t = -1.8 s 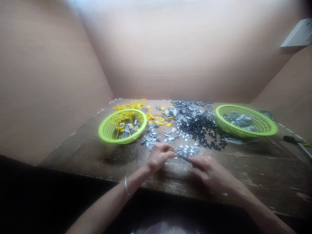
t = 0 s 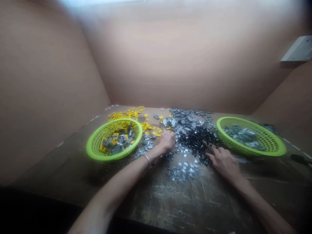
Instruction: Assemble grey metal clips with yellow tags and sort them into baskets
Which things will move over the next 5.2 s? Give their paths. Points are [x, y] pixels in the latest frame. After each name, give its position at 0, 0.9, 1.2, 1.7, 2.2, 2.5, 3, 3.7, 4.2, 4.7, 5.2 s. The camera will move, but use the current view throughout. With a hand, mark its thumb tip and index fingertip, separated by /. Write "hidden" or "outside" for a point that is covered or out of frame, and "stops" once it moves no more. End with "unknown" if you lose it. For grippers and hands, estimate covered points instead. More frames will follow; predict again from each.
green-handled pliers: [209, 147] [210, 148] [208, 149] [217, 158] stops
grey metal clip body: hidden hidden hidden hidden hidden [172, 127] [182, 157] [184, 171] [180, 163] [173, 136] [178, 133]
left hand: [173, 139]/[174, 140] [180, 139]/[177, 142] [180, 132]/[183, 133] [179, 132]/[179, 133] [175, 128]/[173, 131] [173, 127]/[173, 129] [180, 165]/[179, 167] [184, 174]/[182, 172] [184, 168]/[184, 159] [175, 140]/[175, 134] [180, 139]/[181, 131]
right hand: [209, 154]/[215, 155] [209, 153]/[214, 156] [208, 153]/[214, 156] [253, 168]/[259, 172] [252, 167]/[248, 162] [253, 169]/[245, 165] [187, 156]/[184, 160] [186, 165]/[186, 167] [183, 159]/[184, 164] [196, 156]/[198, 156] [199, 155]/[198, 155]

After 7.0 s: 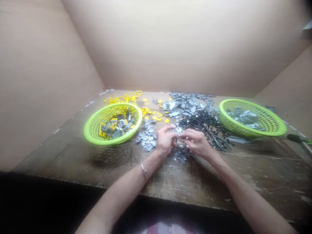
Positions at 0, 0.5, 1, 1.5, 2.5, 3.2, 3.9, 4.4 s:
left hand: [179, 135]/[175, 127] [180, 135]/[178, 128] [185, 139]/[183, 137] [184, 137]/[182, 135] [175, 133]/[173, 137] [176, 130]/[176, 135] [170, 129]/[169, 128] [171, 131]/[170, 127]
right hand: [182, 139]/[180, 140] [186, 138]/[184, 138] [187, 136]/[186, 137] [187, 137]/[186, 138] [179, 140]/[178, 138] [180, 146]/[171, 142] [181, 136]/[179, 134] [183, 136]/[179, 133]

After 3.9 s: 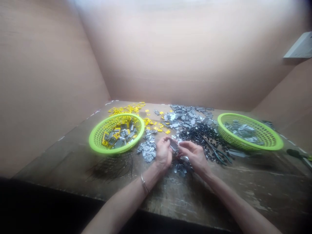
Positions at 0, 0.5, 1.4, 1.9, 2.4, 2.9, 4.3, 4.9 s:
grey metal clip body: [174, 144] [175, 144] [184, 148] [178, 146] [177, 145] [177, 145] [179, 146] [179, 148]
small black clip insert: hidden hidden hidden hidden hidden [191, 137] [183, 141] [182, 146]
left hand: [171, 140]/[170, 139] [172, 142]/[171, 138] [186, 151]/[187, 145] [179, 146]/[178, 147] [180, 146]/[178, 144] [179, 147]/[177, 143] [179, 141]/[182, 146] [181, 144]/[181, 145]
right hand: [181, 147]/[179, 145] [183, 147]/[179, 145] [184, 148]/[185, 148] [194, 138]/[193, 139] [190, 139]/[190, 141] [195, 141]/[192, 141] [186, 144]/[186, 137] [185, 148]/[183, 147]

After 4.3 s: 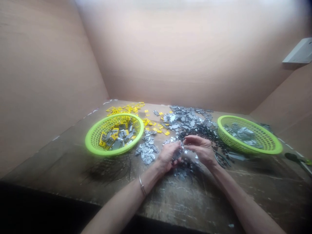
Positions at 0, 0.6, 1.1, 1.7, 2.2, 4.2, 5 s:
grey metal clip body: [179, 148] [179, 150] [180, 150] [179, 150] [175, 151] [173, 145] [152, 129]
small black clip insert: [184, 144] [183, 148] [185, 147] [183, 150] [179, 150] hidden hidden
left hand: [180, 143]/[183, 149] [182, 146]/[181, 147] [184, 153]/[183, 148] [182, 153]/[182, 149] [176, 145]/[178, 146] [175, 141]/[172, 133] [152, 125]/[153, 125]
right hand: [186, 147]/[186, 139] [186, 150]/[184, 150] [187, 148]/[186, 149] [184, 152]/[183, 153] [181, 150]/[180, 151] [181, 146]/[179, 147] [170, 146]/[162, 145]

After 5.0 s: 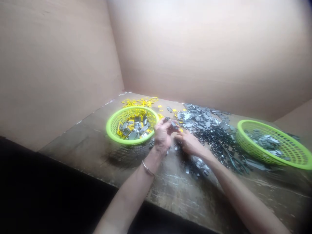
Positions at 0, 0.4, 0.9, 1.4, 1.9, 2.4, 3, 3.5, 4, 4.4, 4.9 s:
grey metal clip body: [171, 124] [185, 140] [190, 142] [193, 142] [192, 143] [193, 144] [191, 143] [193, 143] [191, 142] [186, 142] [186, 147]
grey metal clip plate: hidden [201, 133] [193, 143] [196, 143] [194, 143] [194, 143] [193, 143] [194, 142] hidden hidden hidden
left hand: [172, 120]/[172, 120] [187, 134]/[187, 135] [192, 139]/[190, 137] [194, 141]/[193, 138] [193, 140]/[191, 139] [193, 141]/[192, 140] [194, 142]/[192, 139] [197, 144]/[196, 139] [195, 147]/[194, 143] [190, 142]/[188, 141] [190, 144]/[188, 141]
right hand: [184, 144]/[176, 141] [200, 136]/[199, 130] [199, 150]/[194, 144] [201, 143]/[198, 139] [200, 145]/[195, 140] [199, 147]/[194, 143] [197, 149]/[192, 146] [195, 151]/[192, 142] [191, 150]/[189, 145] [198, 144]/[198, 137] [197, 133]/[195, 133]

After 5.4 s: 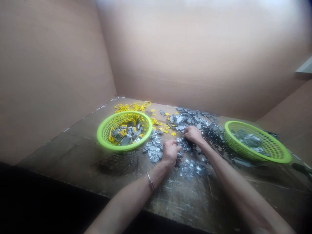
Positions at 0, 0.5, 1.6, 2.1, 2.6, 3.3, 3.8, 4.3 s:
grey metal clip body: [179, 148] hidden [185, 151] [178, 146] [177, 143] [184, 151] [181, 152] [180, 146]
yellow tag: hidden hidden hidden hidden [177, 136] [191, 146] [188, 149] [187, 143]
right hand: [183, 135]/[185, 135] [187, 148]/[184, 149] [188, 153]/[189, 153] [175, 133]/[177, 134] [177, 133]/[176, 132] [196, 142]/[197, 141] [195, 149]/[192, 147] [193, 150]/[188, 145]

